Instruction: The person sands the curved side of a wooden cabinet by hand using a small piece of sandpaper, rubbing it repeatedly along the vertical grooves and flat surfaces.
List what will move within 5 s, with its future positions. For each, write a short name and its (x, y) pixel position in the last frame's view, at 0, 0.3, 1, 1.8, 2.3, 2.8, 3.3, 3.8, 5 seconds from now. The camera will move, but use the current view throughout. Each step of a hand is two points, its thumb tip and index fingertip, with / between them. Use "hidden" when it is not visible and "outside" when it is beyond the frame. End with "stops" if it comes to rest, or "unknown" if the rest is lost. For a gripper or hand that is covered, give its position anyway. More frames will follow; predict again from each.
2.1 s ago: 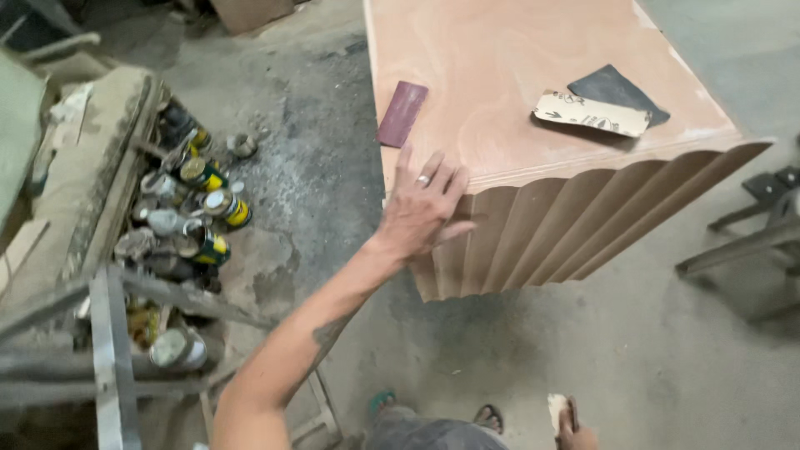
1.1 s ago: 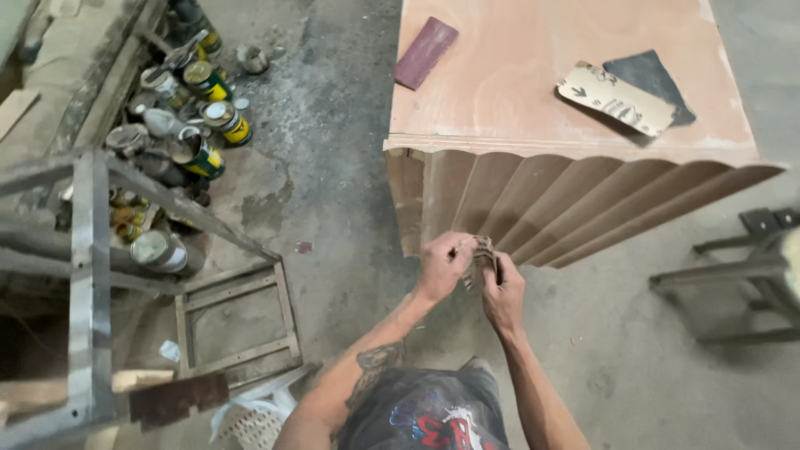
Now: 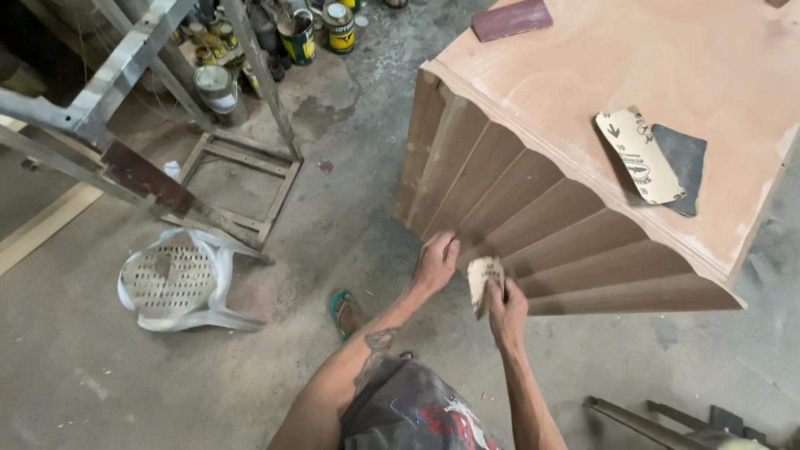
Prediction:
small folded piece of tan-backed sandpaper: (482, 279) (462, 292) (439, 242) (448, 174) (452, 179) (463, 174) (460, 178) (456, 189) (460, 168)
left hand: (456, 242)/(456, 245) (482, 170)/(464, 143) (457, 252)/(452, 240) (458, 195)/(448, 165) (463, 204)/(446, 170) (473, 198)/(459, 170) (469, 201)/(448, 168) (468, 208)/(466, 205) (469, 197)/(455, 160)
right hand: (489, 284)/(489, 298) (472, 273)/(475, 288) (446, 255)/(453, 246) (532, 79)/(521, 53) (510, 73)/(497, 60) stops

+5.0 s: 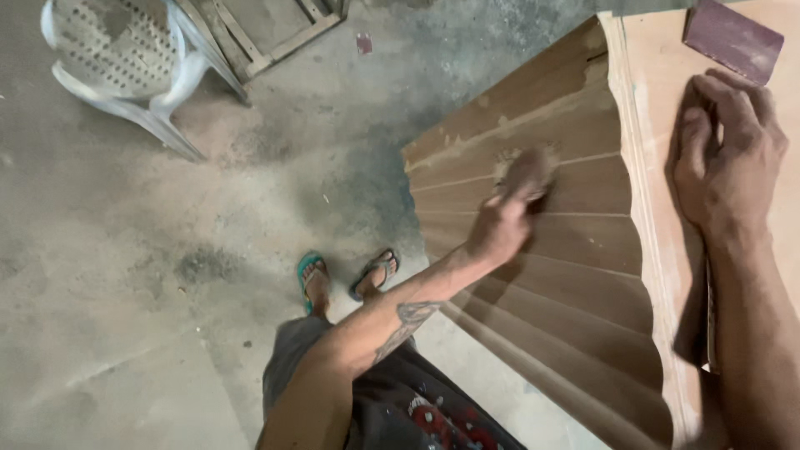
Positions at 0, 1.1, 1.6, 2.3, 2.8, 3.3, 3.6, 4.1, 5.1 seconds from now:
small folded piece of tan-backed sandpaper: (525, 171) (485, 177) (526, 169) (503, 185) (525, 174) (523, 178) (539, 176) (495, 188) (514, 182)
left hand: (507, 207)/(529, 159) (495, 184)/(504, 172) (513, 202)/(529, 161) (505, 199)/(514, 161) (515, 211)/(523, 209) (516, 203)/(534, 168) (525, 202)/(540, 184) (504, 175)/(509, 171) (514, 204)/(529, 185)

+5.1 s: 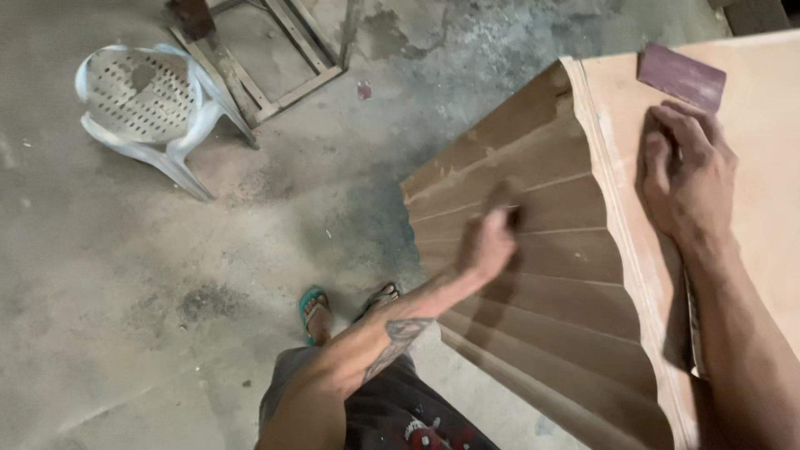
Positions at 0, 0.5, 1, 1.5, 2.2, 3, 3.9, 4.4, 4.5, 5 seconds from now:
small folded piece of tan-backed sandpaper: (501, 200) (514, 196) (498, 200) (558, 174) (499, 204) (494, 189) (438, 219) (497, 190) (488, 202) (490, 204)
left hand: (502, 220)/(515, 202) (502, 219)/(522, 179) (499, 223)/(506, 214) (548, 212)/(565, 169) (496, 222)/(503, 205) (502, 219)/(506, 189) (440, 213)/(443, 195) (505, 222)/(516, 190) (490, 223)/(497, 178) (488, 220)/(501, 211)
right hand: (664, 129)/(654, 101) (662, 130)/(653, 100) (662, 132)/(653, 103) (661, 133)/(651, 104) (651, 131)/(640, 107) (652, 123)/(621, 131) (654, 120)/(639, 137) (657, 132)/(643, 110) (654, 131)/(645, 101) (653, 131)/(642, 102)

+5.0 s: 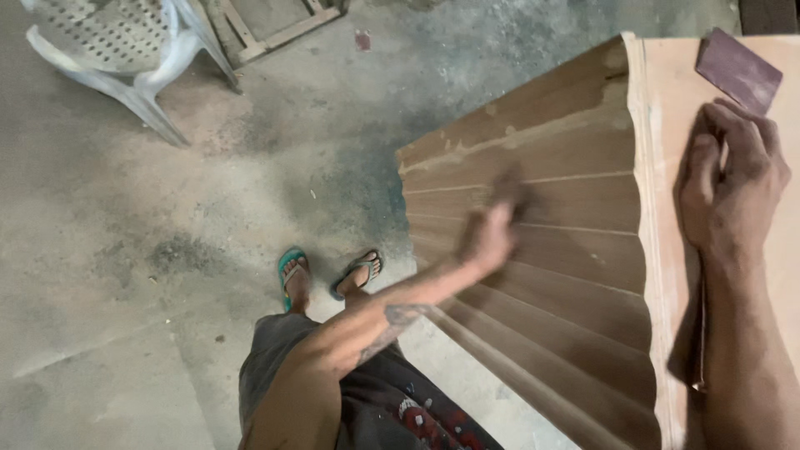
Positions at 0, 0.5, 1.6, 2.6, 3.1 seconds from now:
small folded piece of tan-backed sandpaper: (505, 193) (513, 192) (517, 191) (579, 175) (527, 187)
left hand: (501, 210)/(515, 202) (510, 211)/(529, 169) (519, 214)/(542, 173) (602, 205)/(636, 161) (519, 215)/(544, 181)

